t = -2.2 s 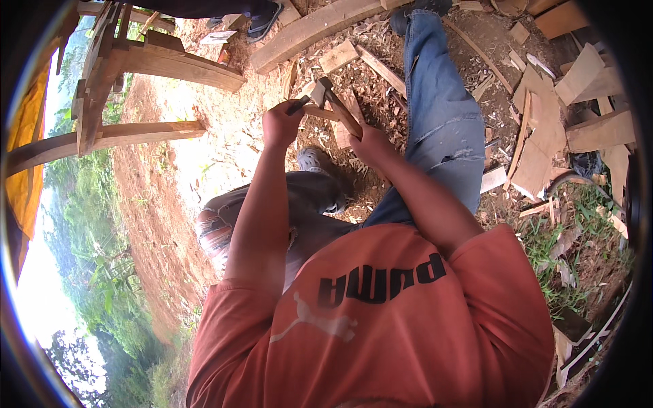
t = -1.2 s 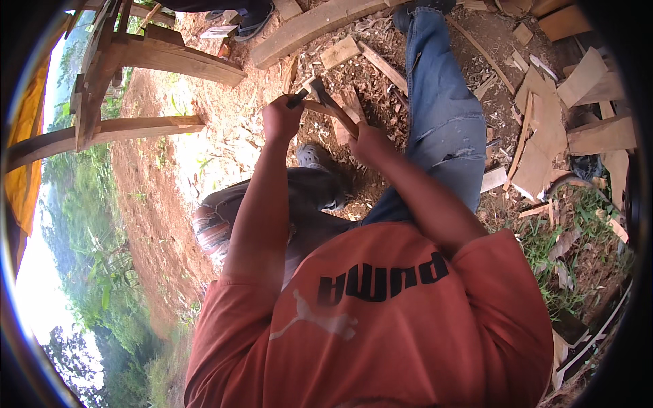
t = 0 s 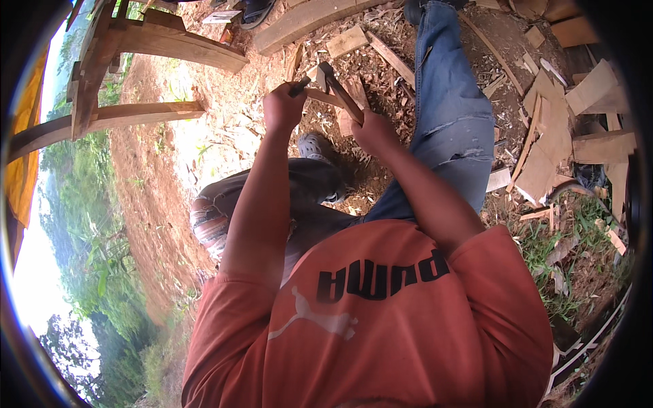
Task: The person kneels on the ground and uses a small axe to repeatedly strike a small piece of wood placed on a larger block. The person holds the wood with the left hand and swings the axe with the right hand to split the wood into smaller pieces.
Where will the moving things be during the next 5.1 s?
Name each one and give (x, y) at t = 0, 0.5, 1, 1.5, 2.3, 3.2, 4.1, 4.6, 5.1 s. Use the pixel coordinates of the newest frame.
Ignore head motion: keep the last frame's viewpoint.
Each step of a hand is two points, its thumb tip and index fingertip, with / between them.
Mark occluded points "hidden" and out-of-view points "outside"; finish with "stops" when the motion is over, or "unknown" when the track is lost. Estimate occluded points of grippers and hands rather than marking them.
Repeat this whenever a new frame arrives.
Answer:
small axe with wooden handle: (343, 96) (350, 78) (342, 78) (347, 81) (346, 84) (350, 79) (367, 86) (356, 109) (368, 112)
right hand: (354, 123)/(362, 118) (356, 110)/(367, 109) (347, 111)/(358, 106) (354, 111)/(367, 107) (352, 117)/(365, 114) (353, 108)/(367, 108) (371, 146)/(380, 147) (374, 155)/(379, 156) (378, 149)/(383, 156)

